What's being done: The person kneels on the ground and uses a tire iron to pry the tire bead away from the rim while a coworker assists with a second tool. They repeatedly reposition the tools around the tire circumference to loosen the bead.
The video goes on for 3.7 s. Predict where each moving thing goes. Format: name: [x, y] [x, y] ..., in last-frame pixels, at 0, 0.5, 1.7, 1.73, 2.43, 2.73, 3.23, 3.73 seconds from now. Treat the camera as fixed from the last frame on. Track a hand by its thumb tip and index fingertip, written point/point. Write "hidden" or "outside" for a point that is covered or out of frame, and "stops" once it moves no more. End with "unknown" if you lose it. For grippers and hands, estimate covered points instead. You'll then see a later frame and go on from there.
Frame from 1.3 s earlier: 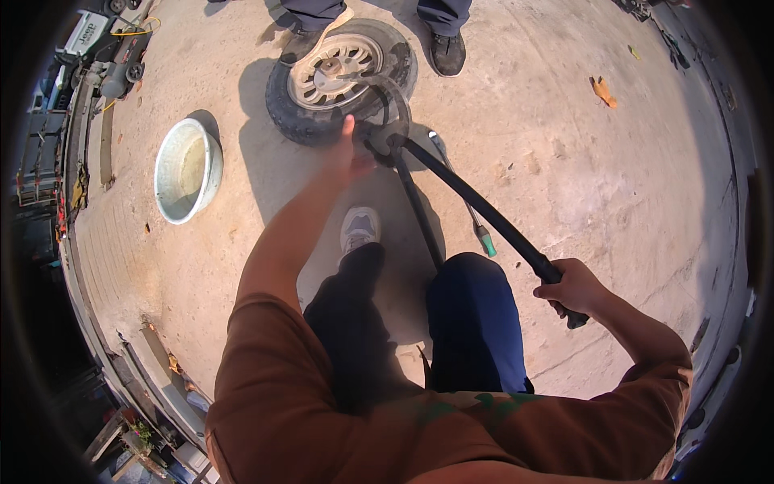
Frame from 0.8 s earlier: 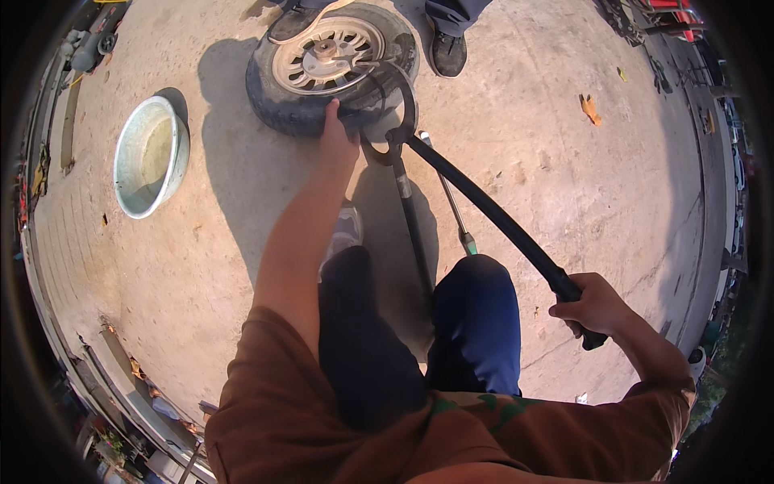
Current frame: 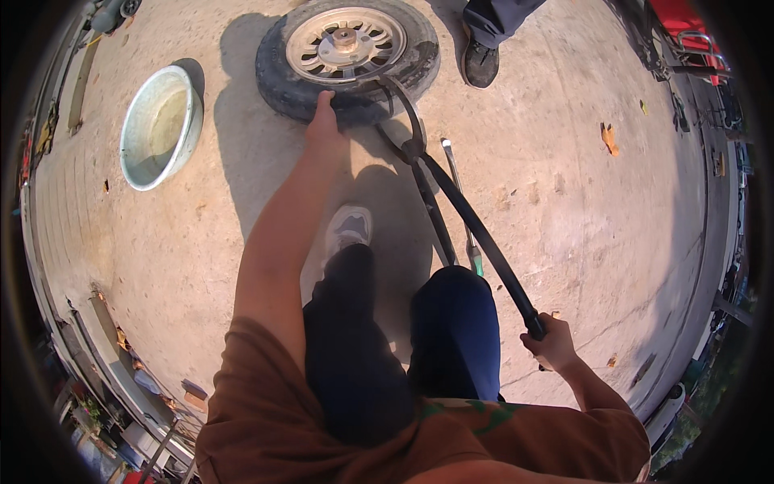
long black bead breaker tongs: [443, 181] [443, 188] [435, 194] [434, 194] [431, 197] [418, 193] [413, 195] [408, 200]
left hand: [331, 91]/[336, 100] [338, 96]/[342, 107] [339, 98]/[341, 110] [338, 98]/[340, 111] [341, 96]/[344, 116] [439, 203]/[412, 225] [436, 201]/[429, 213] [432, 194]/[414, 208]
right hand: [523, 337]/[530, 332] [513, 332]/[520, 330] [495, 329]/[498, 325] [495, 328]/[498, 324] [488, 328]/[491, 323] [481, 328]/[485, 320] [472, 326]/[478, 321] [459, 323]/[463, 312]

